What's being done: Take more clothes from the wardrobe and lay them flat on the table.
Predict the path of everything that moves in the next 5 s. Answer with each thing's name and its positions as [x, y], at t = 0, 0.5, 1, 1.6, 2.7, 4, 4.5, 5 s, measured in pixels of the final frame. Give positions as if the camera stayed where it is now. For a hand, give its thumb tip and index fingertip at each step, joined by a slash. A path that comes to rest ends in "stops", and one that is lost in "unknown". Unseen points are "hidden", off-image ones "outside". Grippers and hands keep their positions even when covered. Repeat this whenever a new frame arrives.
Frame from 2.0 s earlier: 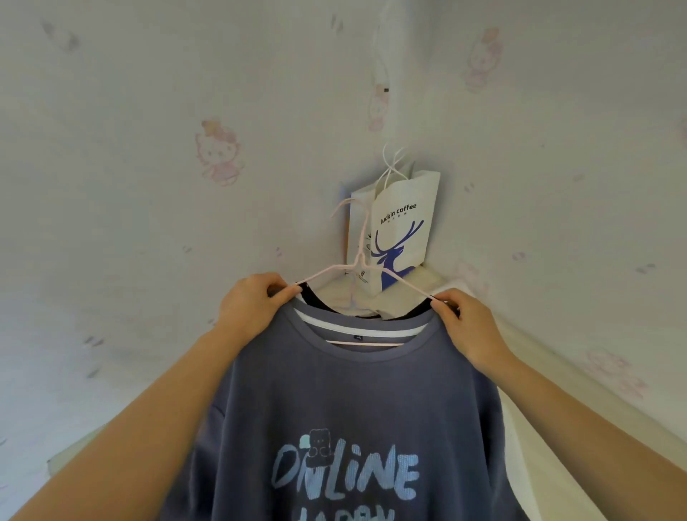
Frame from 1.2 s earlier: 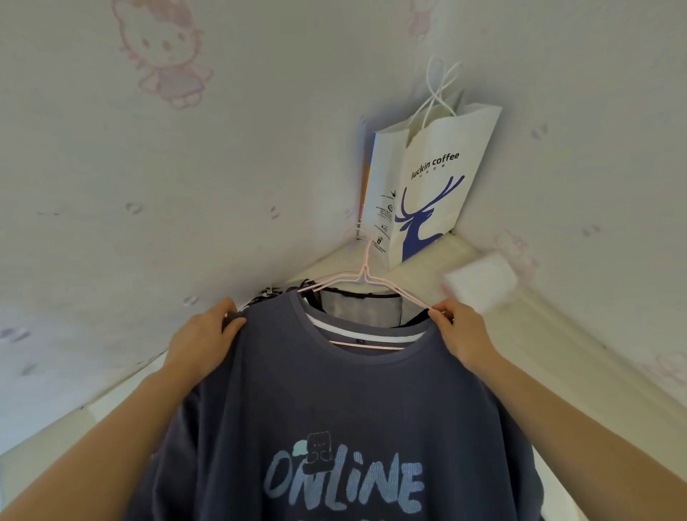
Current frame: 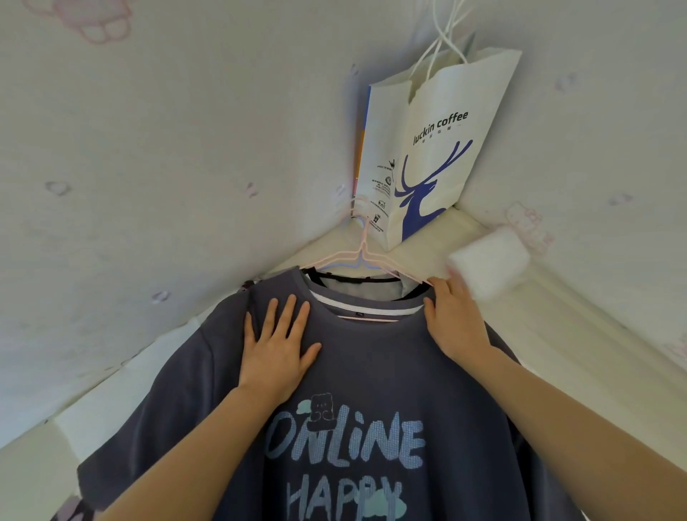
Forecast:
gray printed T-shirt bunch on pink hangers: [343, 451] [349, 470] [349, 470] [349, 470] [349, 470] hidden hidden hidden
left hand: [318, 340]/[303, 297] [324, 381]/[316, 342] outside outside unknown
right hand: [429, 297]/[433, 280] [438, 381]/[445, 342] outside outside unknown

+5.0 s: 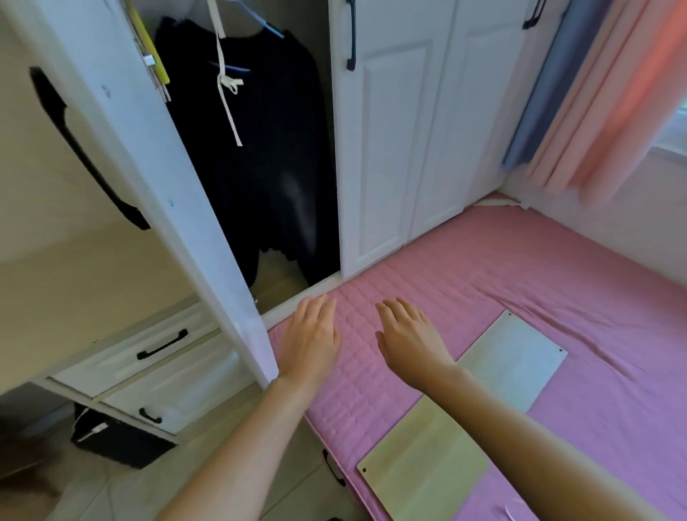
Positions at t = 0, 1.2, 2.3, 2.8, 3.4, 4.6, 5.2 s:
black shorts and black garment on hangers: [258, 150] [258, 150] [264, 136] [263, 133] [253, 128] [286, 128] [341, 172]
left hand: [332, 328]/[330, 303] [278, 71]/[271, 40] [254, 31]/[253, 34] [233, 23]/[211, 10] outside/[222, 1] outside outside
right hand: [384, 336]/[386, 314] [307, 80]/[304, 55] [267, 44]/[267, 52] [260, 40]/[257, 24] [232, 12]/[225, 15] [279, 8]/[274, 5] outside/[341, 10]

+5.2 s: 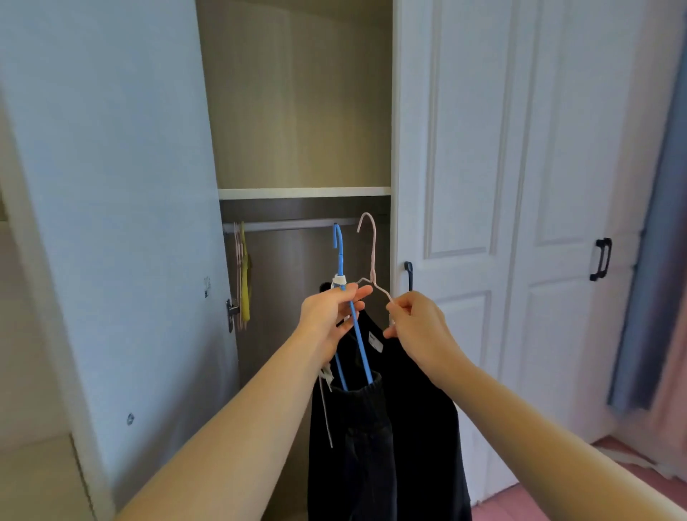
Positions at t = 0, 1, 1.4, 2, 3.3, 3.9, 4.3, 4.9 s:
left hand: [354, 290]/[359, 287] [402, 506]/[443, 479] unknown
right hand: [395, 299]/[387, 306] outside unknown

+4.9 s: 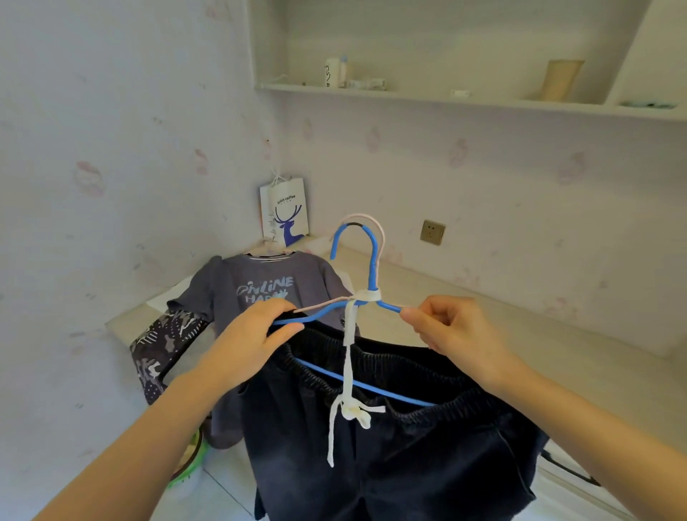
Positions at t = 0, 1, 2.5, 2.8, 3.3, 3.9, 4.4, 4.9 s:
black shorts and black garment on hangers: [376, 446] [280, 392] [270, 278] [272, 290] [274, 324] [279, 333] [278, 322] [284, 334]
left hand: [304, 324]/[301, 318] [205, 280]/[203, 280] [225, 182]/[223, 190] [228, 202]/[225, 206] [207, 244]/[214, 254] [216, 254]/[217, 254] [219, 241]/[218, 239] [241, 265]/[235, 257]
right hand: [403, 307]/[420, 336] [354, 296]/[352, 302] [305, 185]/[305, 189] [299, 198]/[299, 200] [292, 225]/[296, 229] [297, 243]/[295, 242] [295, 234]/[293, 232] [296, 249]/[295, 248]

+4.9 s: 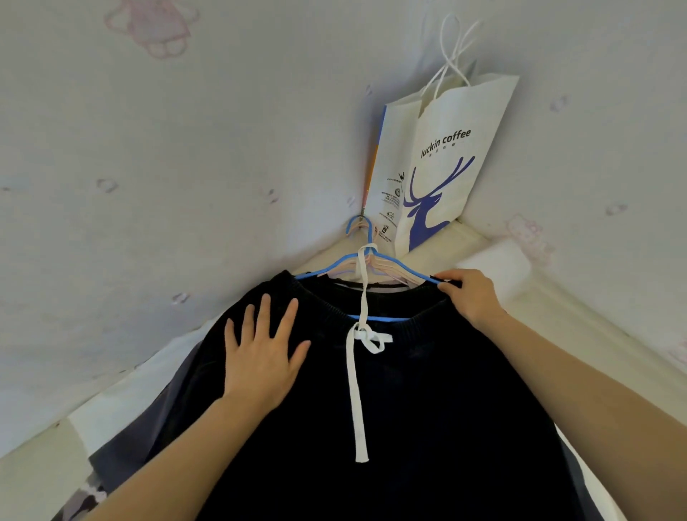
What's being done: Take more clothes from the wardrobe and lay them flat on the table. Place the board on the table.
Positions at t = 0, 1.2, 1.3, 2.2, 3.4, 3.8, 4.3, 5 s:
black shorts and black garment on hangers: [370, 419] [357, 480] [357, 480] [357, 480] [357, 480] [357, 480] [357, 480] hidden
left hand: [303, 338]/[290, 302] [333, 507]/[322, 455] outside/[329, 497] outside unknown
right hand: [440, 284]/[435, 277] [453, 486]/[461, 434] outside/[466, 479] outside unknown

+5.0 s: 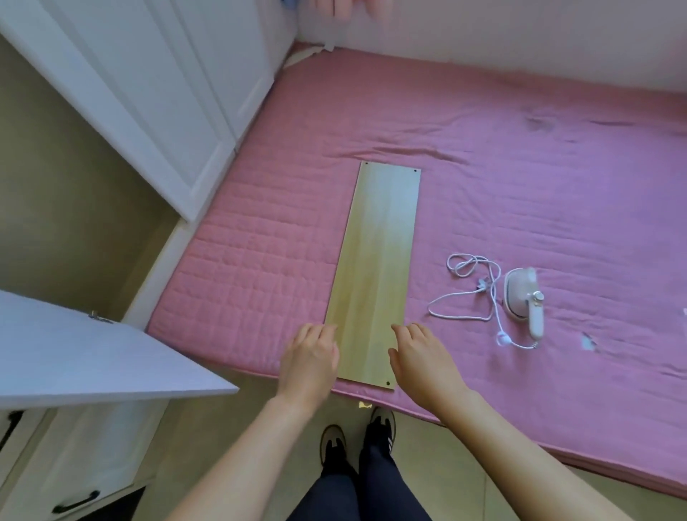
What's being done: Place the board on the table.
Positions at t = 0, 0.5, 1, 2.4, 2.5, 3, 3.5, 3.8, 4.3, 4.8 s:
long wooden board: [374, 263] [374, 263] [374, 263] [359, 319] [359, 320] [358, 324] [348, 336] [351, 342] [358, 336] [347, 358]
left hand: [333, 340]/[335, 321] [348, 303]/[347, 293] [335, 306]/[331, 298] [316, 326]/[313, 329] [321, 313]/[317, 314] [327, 315]/[322, 311] [324, 332]/[317, 323] [340, 334]/[335, 323] [342, 344]/[344, 336] [340, 368]/[334, 364]
right hand: [394, 349]/[395, 332] [411, 311]/[412, 307] [401, 305]/[403, 302] [388, 347]/[387, 349] [393, 331]/[390, 332] [381, 327]/[388, 325] [386, 344]/[384, 340] [365, 304]/[337, 291] [371, 313]/[360, 317] [365, 337]/[352, 342]

